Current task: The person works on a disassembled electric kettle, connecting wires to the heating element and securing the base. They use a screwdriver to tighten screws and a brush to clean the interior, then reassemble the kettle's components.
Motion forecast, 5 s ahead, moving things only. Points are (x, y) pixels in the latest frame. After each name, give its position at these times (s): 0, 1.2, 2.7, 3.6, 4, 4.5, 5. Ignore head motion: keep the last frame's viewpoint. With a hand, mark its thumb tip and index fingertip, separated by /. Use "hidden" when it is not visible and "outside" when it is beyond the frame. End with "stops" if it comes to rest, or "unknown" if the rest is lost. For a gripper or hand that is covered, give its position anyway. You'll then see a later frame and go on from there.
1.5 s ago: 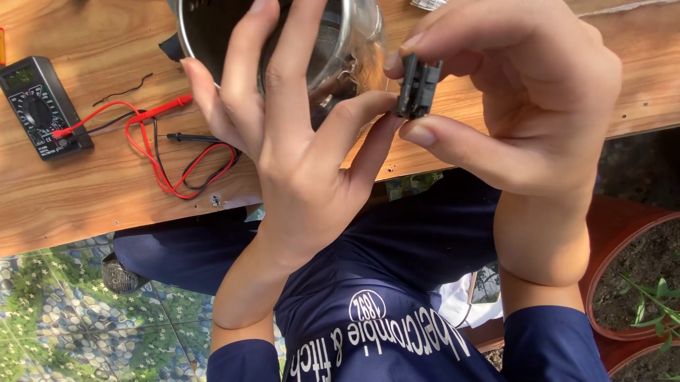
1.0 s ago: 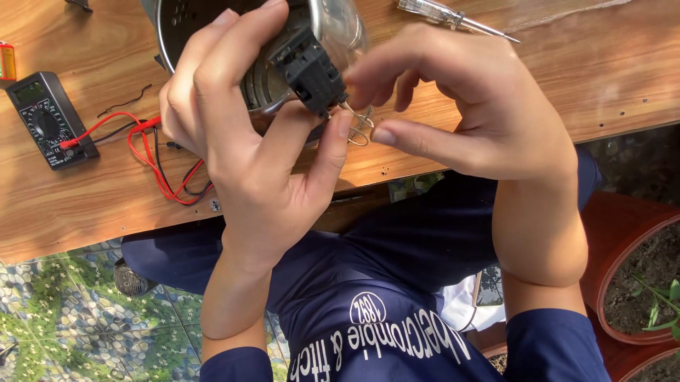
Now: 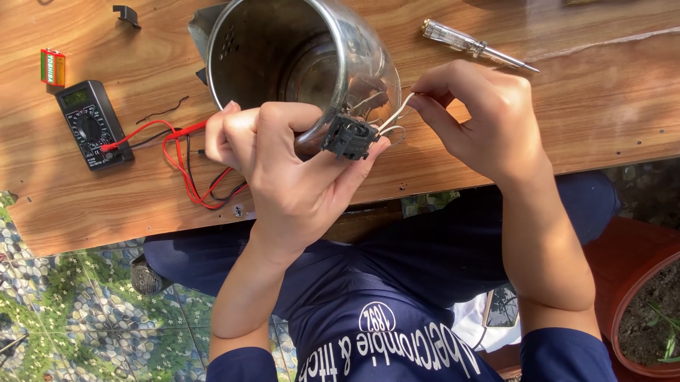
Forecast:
small black switch with white wires: (350, 138) (340, 75) (404, 118) (468, 76) (464, 80) (463, 81) (441, 66)
left hand: (381, 140)/(361, 155) (354, 132)/(291, 82) (381, 188)/(362, 123) (327, 252)/(339, 248) (368, 267)/(363, 262) (301, 243)/(295, 240) outside
right hand: (411, 91)/(420, 93) (390, 120)/(402, 114) (407, 139)/(423, 102) (481, 89)/(487, 63) (468, 95)/(478, 79) (462, 101)/(471, 81) (460, 90)/(463, 79)

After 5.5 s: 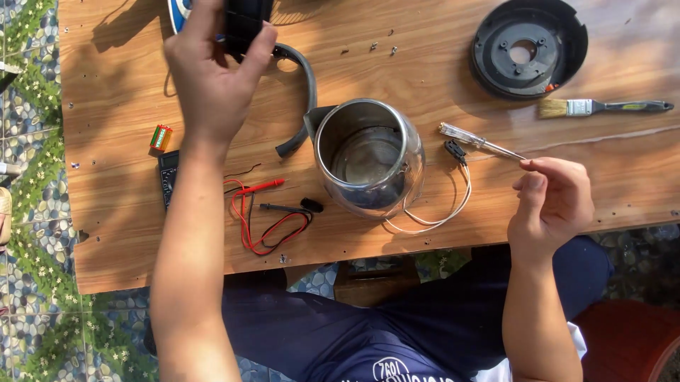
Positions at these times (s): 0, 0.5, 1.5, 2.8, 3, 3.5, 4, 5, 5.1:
stainless steel kettle body: (368, 157) (368, 157) (368, 152) (362, 155) (361, 154) (370, 156) (384, 155) stops
ribbed black plastic kettle handle: (244, 21) (572, 189) (485, 214) (439, 184) (434, 182) (433, 182) (430, 183) (433, 190) (430, 191)
left hand: (277, 33)/(256, 15) (486, 240)/(529, 221) (374, 202)/(359, 163) (360, 200)/(362, 177) (360, 198)/(361, 177) (365, 192)/(363, 169) (387, 188)/(389, 164) (428, 201)/(423, 158) (417, 199)/(413, 152)
right hand: (539, 176)/(535, 169) (631, 217)/(590, 226) (483, 228)/(517, 227) (422, 203)/(454, 196) (425, 205)/(450, 186) (462, 212)/(477, 182) (459, 221)/(481, 192) (456, 221)/(475, 186) (462, 220)/(487, 173)

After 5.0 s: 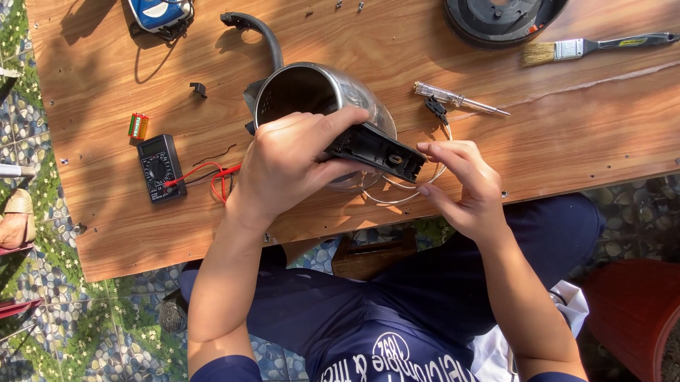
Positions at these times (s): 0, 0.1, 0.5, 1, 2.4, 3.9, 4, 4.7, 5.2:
stainless steel kettle body: (322, 115) (320, 114) (325, 127) (310, 138) (327, 124) (294, 120) (294, 120) (313, 150) (297, 154)
ribbed black plastic kettle handle: (374, 151) (371, 152) (322, 118) (298, 113) (323, 116) (267, 138) (265, 136) (325, 118) (313, 112)
left hand: (374, 163)/(361, 117) (362, 162)/(350, 110) (272, 111)/(235, 57) (233, 118)/(227, 96) (332, 139)/(321, 90) (339, 167)/(334, 132) (335, 166)/(334, 130) (345, 136)/(334, 89) (344, 131)/(345, 99)
right hand: (420, 183)/(434, 143) (426, 182)/(448, 128) (447, 187)/(450, 131) (380, 193)/(409, 109) (340, 193)/(364, 84) (342, 212)/(361, 115) (341, 213)/(361, 116) (341, 185)/(358, 81) (341, 181)/(353, 83)

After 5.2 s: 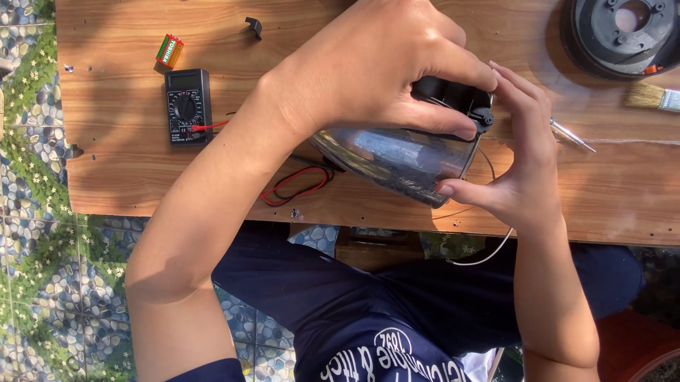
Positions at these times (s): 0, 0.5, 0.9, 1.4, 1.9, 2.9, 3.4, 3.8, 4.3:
stainless steel kettle body: (398, 143) (394, 146) (394, 154) (396, 139) (402, 135) (418, 141) (420, 124) (412, 112) (408, 106)
ribbed black plastic kettle handle: (441, 101) (441, 106) (449, 107) (372, 78) (295, 65) (430, 126) (437, 127) (431, 140) (426, 145)
left hand: (475, 134)/(489, 97) (477, 141)/(486, 102) (474, 146)/(483, 107) (428, 50)/(464, 16) (257, 104)/(283, 14) (467, 154)/(477, 101) (464, 154)/(480, 109) (453, 169)/(461, 123) (460, 174)/(469, 131)
right hand: (433, 185)/(490, 78) (439, 183)/(487, 77) (436, 182)/(478, 80) (435, 182)/(477, 83) (435, 189)/(487, 83) (428, 186)/(489, 79) (426, 193)/(488, 84) (423, 206)/(481, 101) (422, 208)/(481, 103)

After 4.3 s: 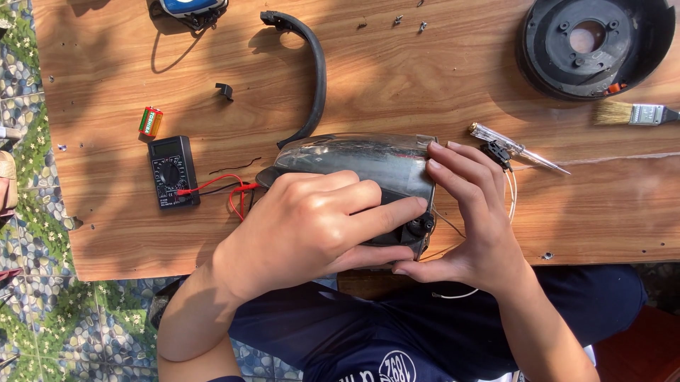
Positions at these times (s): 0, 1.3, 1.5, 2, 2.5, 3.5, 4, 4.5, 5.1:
stainless steel kettle body: (359, 178) (371, 180) (365, 181) (367, 187) (363, 193) (361, 189) (355, 219) (349, 207) (349, 210)
ribbed black plastic kettle handle: (377, 221) (389, 217) (383, 220) (383, 222) (375, 228) (376, 230) (362, 191) (326, 183) (331, 183)
left hand: (414, 246)/(415, 205) (417, 243)/(420, 195) (413, 245)/(417, 199) (415, 241)/(416, 198) (402, 246)/(408, 204) (401, 247)/(406, 206) (392, 207)/(408, 169) (289, 144)/(276, 154) (306, 147)/(276, 162)
right hand: (391, 269)/(430, 166) (394, 267)/(432, 164) (394, 266)/(432, 165) (392, 267)/(432, 165) (391, 271)/(429, 170) (389, 273)/(427, 169) (397, 246)/(429, 147) (399, 240)/(418, 139) (398, 245)/(420, 139)

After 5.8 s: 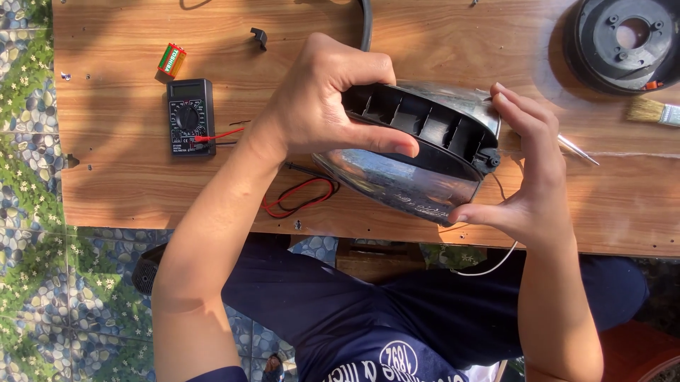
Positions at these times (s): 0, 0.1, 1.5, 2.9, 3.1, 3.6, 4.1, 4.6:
stainless steel kettle body: (409, 159) (410, 158) (423, 158) (413, 185) (414, 186) (412, 185) (412, 149) (415, 134)
ribbed black plastic kettle handle: (420, 125) (421, 116) (458, 168) (474, 153) (460, 152) (458, 147) (445, 181) (451, 189)
left hand: (417, 150)/(367, 110) (423, 144)/(368, 109) (481, 169)/(449, 142) (506, 168)/(455, 127) (495, 176)/(445, 128) (493, 173)/(445, 122) (467, 206)/(432, 161) (474, 225)/(426, 173)
right hand: (449, 224)/(498, 101) (446, 223)/(499, 102) (439, 233)/(490, 118) (440, 225)/(487, 115) (436, 225)/(489, 110) (438, 226)/(489, 113) (433, 241)/(490, 129) (437, 238)/(489, 135)

